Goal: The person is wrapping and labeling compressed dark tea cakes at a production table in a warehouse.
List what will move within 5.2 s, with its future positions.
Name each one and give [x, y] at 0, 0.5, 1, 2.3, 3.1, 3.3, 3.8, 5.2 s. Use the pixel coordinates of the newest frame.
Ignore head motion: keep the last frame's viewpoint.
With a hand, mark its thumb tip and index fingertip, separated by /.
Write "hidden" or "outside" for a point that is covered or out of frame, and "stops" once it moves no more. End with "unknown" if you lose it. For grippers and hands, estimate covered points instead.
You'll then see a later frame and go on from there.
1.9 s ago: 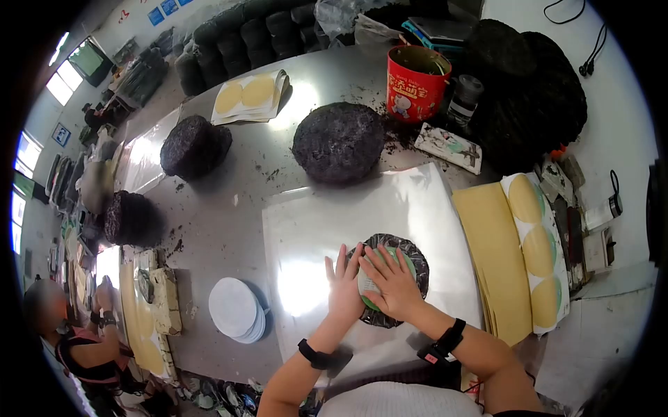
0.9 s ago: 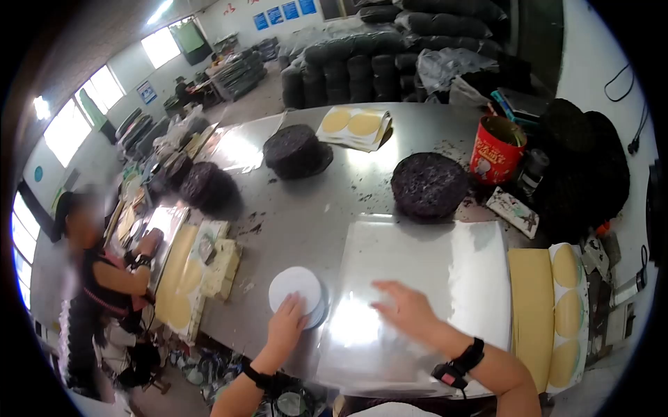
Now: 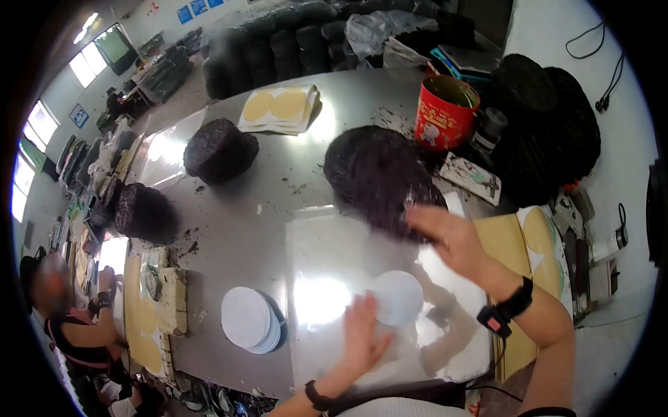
dark round tea cake: [395, 195] [392, 300] [392, 296] [399, 306] [396, 308] [395, 303] [396, 306] [406, 305]
clear plastic wrapping sheet: [381, 297] [381, 297] [381, 297] [396, 301] [392, 300] [394, 300] [388, 300] [392, 295]
left hand: [386, 330]/[375, 301] [400, 333]/[400, 304] [379, 298]/[378, 268] [404, 340]/[415, 324] [399, 309]/[396, 307] [406, 366]/[403, 356] [394, 350]/[364, 319] [408, 308]/[384, 278]
right hand: [426, 240]/[411, 220] [418, 324]/[416, 314] [378, 183]/[376, 179] [466, 370]/[469, 365] [400, 342]/[425, 299] [402, 336]/[420, 304] [404, 334]/[400, 315] [398, 290]/[404, 288]

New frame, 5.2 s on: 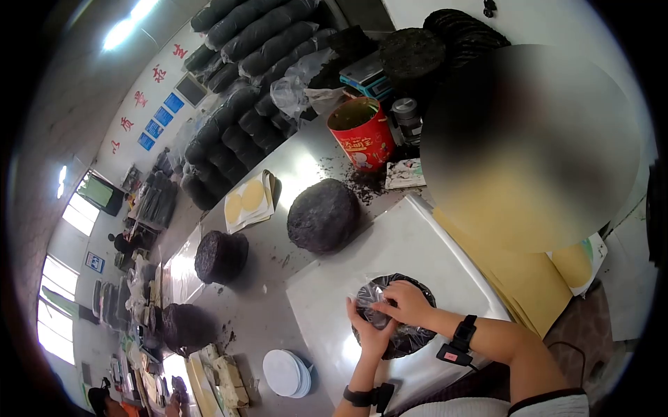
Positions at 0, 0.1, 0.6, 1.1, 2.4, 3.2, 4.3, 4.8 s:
sticker backing sheet with yellow circles: [576, 263] [576, 263] [576, 263] [542, 220] hidden hidden hidden hidden
round green sticker: hidden hidden hidden hidden [513, 172] [508, 172] [527, 176] [520, 198]
left hand: [399, 316]/[365, 301] [397, 319]/[369, 300] [399, 313]/[378, 297] [401, 315]/[381, 300] [402, 314]/[379, 299] [403, 314]/[380, 298] [403, 315]/[380, 299] [402, 315]/[389, 299]
right hand: [374, 307]/[385, 302] [375, 303]/[383, 295] [385, 304]/[380, 292] [543, 238]/[549, 218] [495, 187]/[501, 184] [505, 193]/[509, 186] [534, 180]/[538, 181] [529, 211]/[522, 202]

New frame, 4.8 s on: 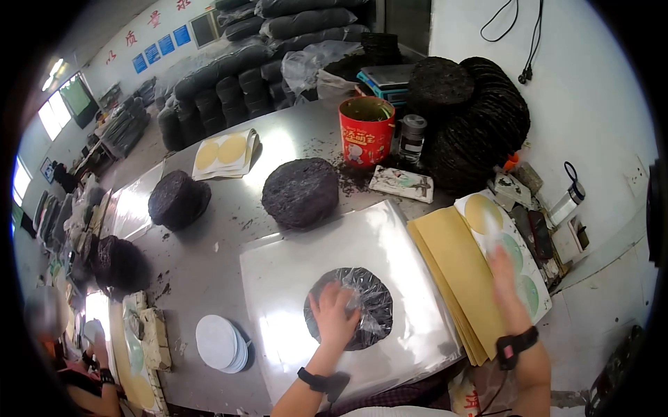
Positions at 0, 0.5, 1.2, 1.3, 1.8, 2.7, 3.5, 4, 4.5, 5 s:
dark round tea cake: [300, 190] [300, 190] [300, 190] [300, 190] [300, 190] [339, 154] [297, 187] [287, 204] [340, 302] [345, 305]
white round paper label: [216, 341] [216, 341] [216, 341] [216, 341] [212, 340] [350, 305] [338, 306] [338, 306] hidden hidden
round green sticker: [493, 236] [342, 295] [344, 298] [342, 303] hidden hidden hidden hidden hidden hidden
left hand: [358, 310]/[350, 291] [357, 307]/[348, 287] [342, 318]/[326, 292] [344, 318]/[327, 291] [234, 355]/[226, 342] [361, 335]/[362, 312] [323, 303]/[317, 277] [262, 233]/[260, 233] [304, 289]/[290, 272] [357, 330]/[356, 306]
right hand: [498, 248]/[493, 240] [345, 317]/[344, 286] [333, 323]/[324, 297] [341, 314]/[333, 285] [298, 394]/[290, 379] [351, 164]/[351, 162] [324, 168]/[328, 164] [319, 189]/[315, 190] [365, 280]/[360, 268] [424, 333]/[422, 325]

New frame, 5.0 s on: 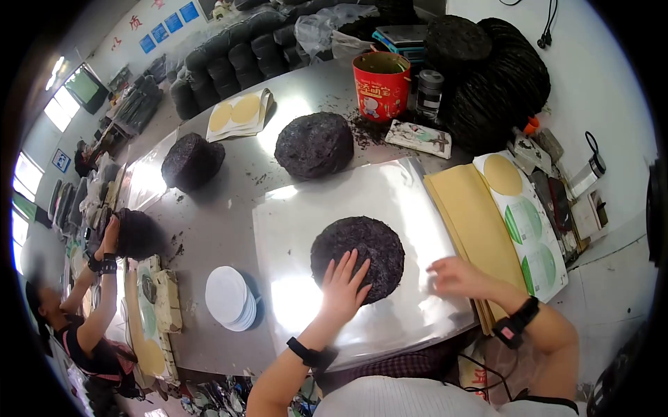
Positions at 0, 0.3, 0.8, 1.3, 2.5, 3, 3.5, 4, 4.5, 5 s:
round green sticker: [524, 221] [524, 221] [524, 221] [524, 221] [524, 221] [524, 221] [524, 221] [526, 220] [587, 199] [362, 257]
left hand: [368, 286]/[368, 260] [367, 287]/[358, 275] [361, 277]/[354, 272] [352, 329]/[315, 306] [373, 287]/[349, 250] [364, 277]/[336, 245] [374, 272]/[358, 246] [371, 270]/[359, 253] [371, 270]/[360, 241] [368, 270]/[362, 247]
right hand: [438, 294]/[437, 285] [450, 318]/[451, 314] [356, 263]/[365, 227] [371, 291]/[373, 261] [356, 256]/[365, 233] [350, 254]/[360, 241] [356, 258]/[352, 231] [502, 234]/[507, 226] [586, 210]/[582, 206] [365, 277]/[363, 246]

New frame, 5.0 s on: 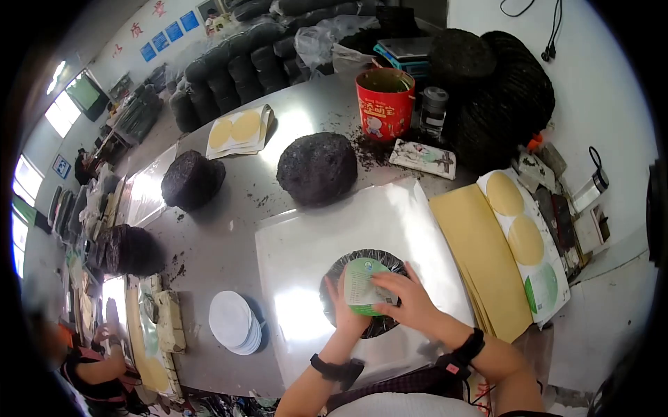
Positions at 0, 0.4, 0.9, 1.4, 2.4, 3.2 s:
dark round tea cake: [364, 293] [369, 293] [361, 297] [349, 323] hidden hidden
dark round tea cake: [316, 166] [316, 166] [316, 166] [316, 166] [330, 118] [363, 284]
white round paper label: [230, 318] [230, 318] [230, 318] [230, 318] [280, 301] hidden
clear plastic wrapping sheet: [364, 293] [369, 293] [361, 297] [349, 323] hidden hidden
round green sticker: [368, 286] [366, 289] [358, 294] hidden hidden hidden
left hand: [373, 295]/[367, 273] [348, 304]/[344, 277] [336, 317]/[308, 298] [320, 331]/[310, 307] [289, 327]/[287, 312] [379, 301]/[377, 277]
right hand: [372, 306]/[369, 275] [346, 301]/[338, 272] [358, 308]/[359, 278] [376, 314]/[373, 302] [338, 135]/[341, 131] [408, 325]/[400, 307]

